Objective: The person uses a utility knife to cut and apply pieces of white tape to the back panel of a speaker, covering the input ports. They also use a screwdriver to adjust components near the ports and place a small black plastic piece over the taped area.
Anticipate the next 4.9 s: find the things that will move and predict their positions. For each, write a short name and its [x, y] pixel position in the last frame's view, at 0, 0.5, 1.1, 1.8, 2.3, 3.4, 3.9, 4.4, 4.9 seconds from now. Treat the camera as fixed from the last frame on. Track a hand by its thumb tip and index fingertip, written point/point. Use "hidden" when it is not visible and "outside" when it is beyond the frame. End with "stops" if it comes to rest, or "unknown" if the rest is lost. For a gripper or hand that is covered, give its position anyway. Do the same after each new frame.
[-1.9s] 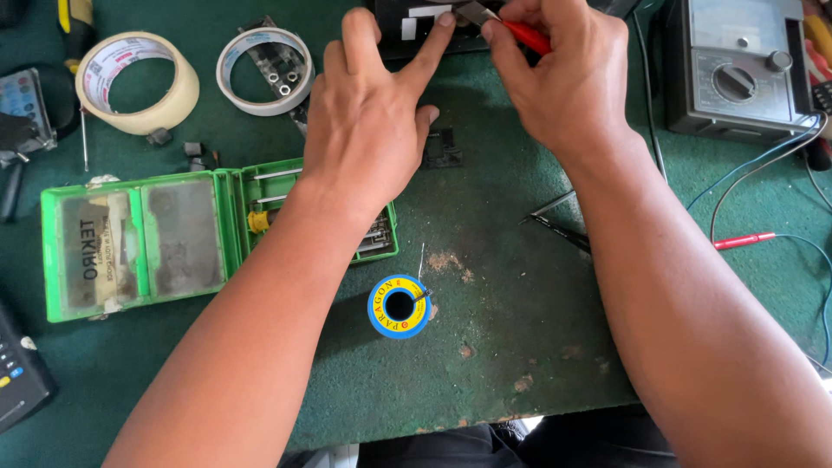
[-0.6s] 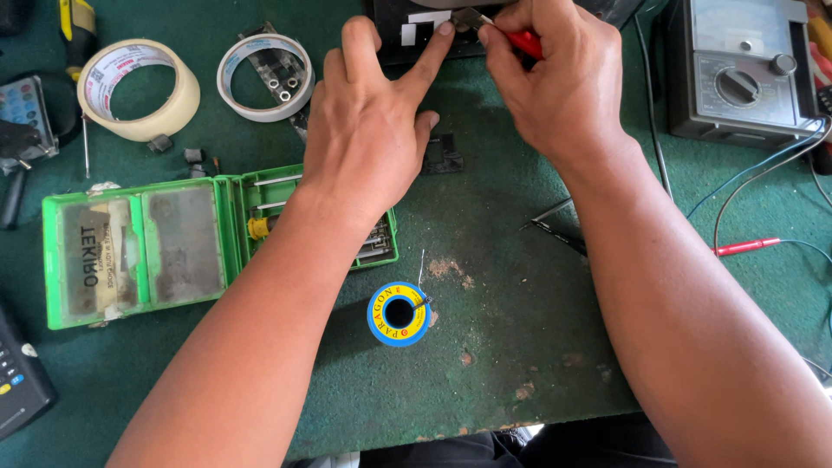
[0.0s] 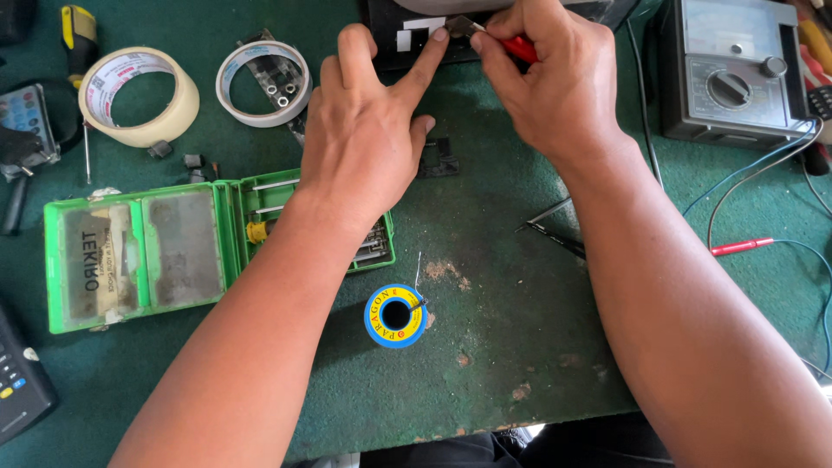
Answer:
left hand: [421, 120]/[438, 32] [421, 121]/[438, 33] [421, 120]/[438, 34] [421, 121]/[438, 33] [421, 120]/[438, 32] [422, 121]/[434, 35] [420, 121]/[434, 34] [420, 121]/[435, 28] [418, 146]/[430, 44]
right hand: [482, 38]/[502, 37] [482, 36]/[504, 37] [484, 35]/[505, 43] [483, 35]/[505, 43] [475, 41]/[501, 46] [482, 36]/[503, 43] [484, 36]/[504, 45] [481, 42]/[497, 45] [468, 52]/[493, 50]

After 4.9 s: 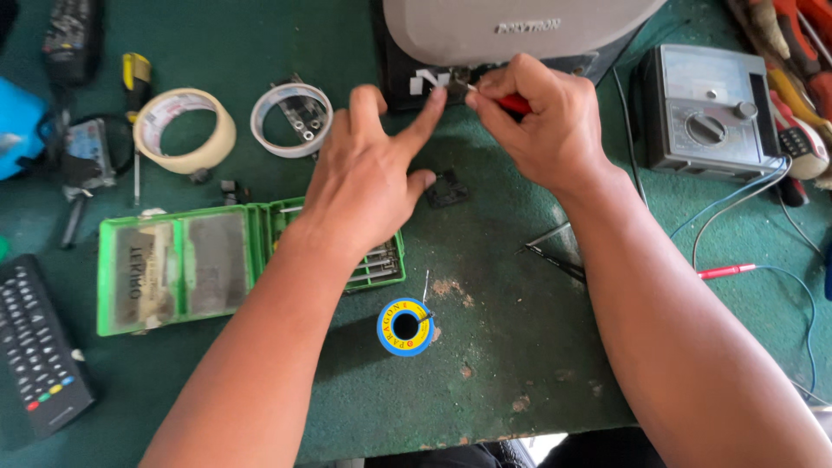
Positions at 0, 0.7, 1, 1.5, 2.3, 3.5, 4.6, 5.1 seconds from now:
red utility knife: [511, 101] [508, 132] [511, 113] [503, 108] [507, 94] stops
long white tape strip: [430, 77] [428, 178] stops
left hand: [428, 176]/[440, 91] [441, 138]/[440, 141] [415, 134]/[416, 129] [434, 150]/[436, 107] [445, 167]/[444, 87] stops
right hand: [472, 97]/[494, 96] [483, 148]/[480, 123] [485, 128]/[480, 105] [473, 119]/[474, 97] [478, 88]/[481, 83] stops

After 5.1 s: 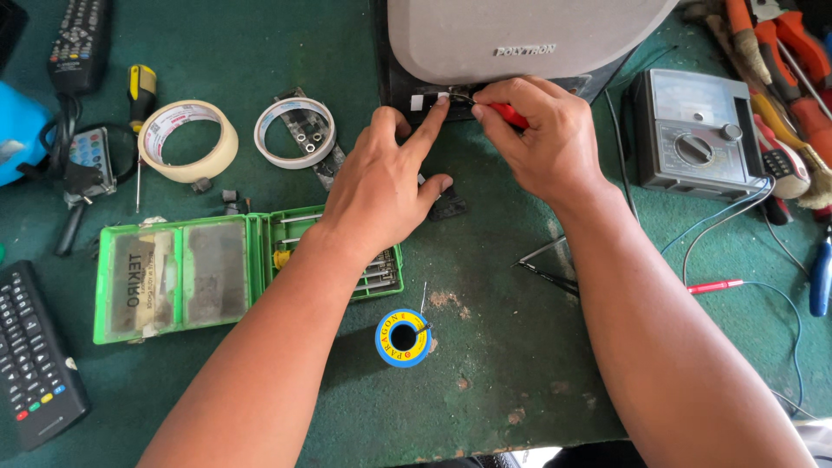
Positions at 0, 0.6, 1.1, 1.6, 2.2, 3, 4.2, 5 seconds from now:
red utility knife: [508, 113] [508, 114] [505, 113] [502, 114] [510, 131] [489, 119] [460, 150] [364, 123]
short white tape piece: [443, 97] [443, 97] [443, 97] [442, 97] [441, 123] [447, 190] stops
left hand: [445, 180]/[444, 101] [444, 181]/[443, 101] [445, 180]/[444, 100] [445, 180]/[444, 100] [435, 201]/[441, 141] [411, 138]/[414, 126] [434, 122]/[429, 87] [394, 116]/[385, 107]
right hand: [480, 108]/[478, 101] [480, 107]/[479, 99] [477, 108]/[475, 98] [475, 111]/[473, 101] [479, 140]/[477, 125] [468, 123]/[461, 102] [452, 124]/[467, 94] [446, 124]/[441, 113]

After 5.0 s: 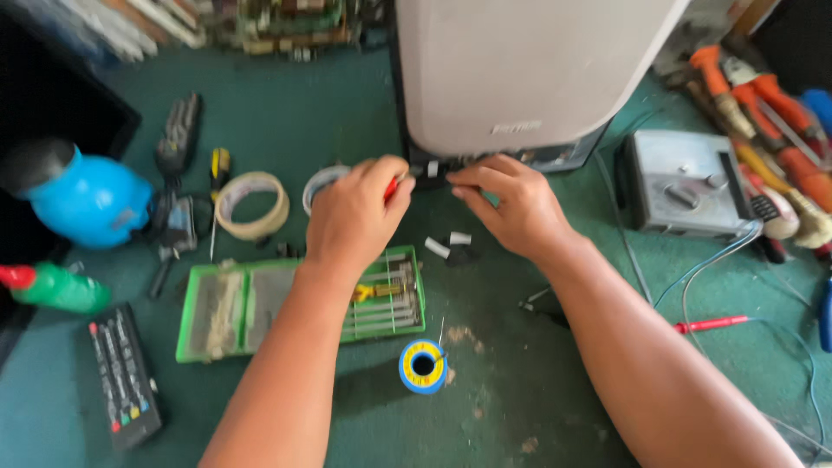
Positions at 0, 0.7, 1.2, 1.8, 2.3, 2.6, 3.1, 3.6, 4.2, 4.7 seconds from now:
red utility knife: [389, 190] [370, 196] stops
right hand: [455, 188]/[450, 180] [450, 204]/[433, 174] [449, 207]/[432, 174] [449, 208]/[432, 173] [449, 208]/[432, 174] [450, 208]/[432, 174] [453, 203]/[436, 177] [455, 201]/[439, 176] [451, 210]/[430, 173] [453, 210]/[430, 175]

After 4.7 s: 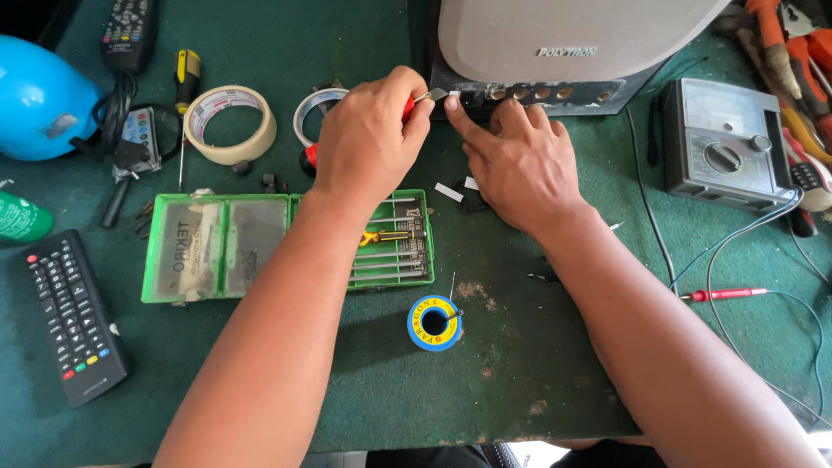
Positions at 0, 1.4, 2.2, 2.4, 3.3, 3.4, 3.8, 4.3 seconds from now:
right hand: [470, 148]/[450, 102] [476, 135]/[464, 104] stops

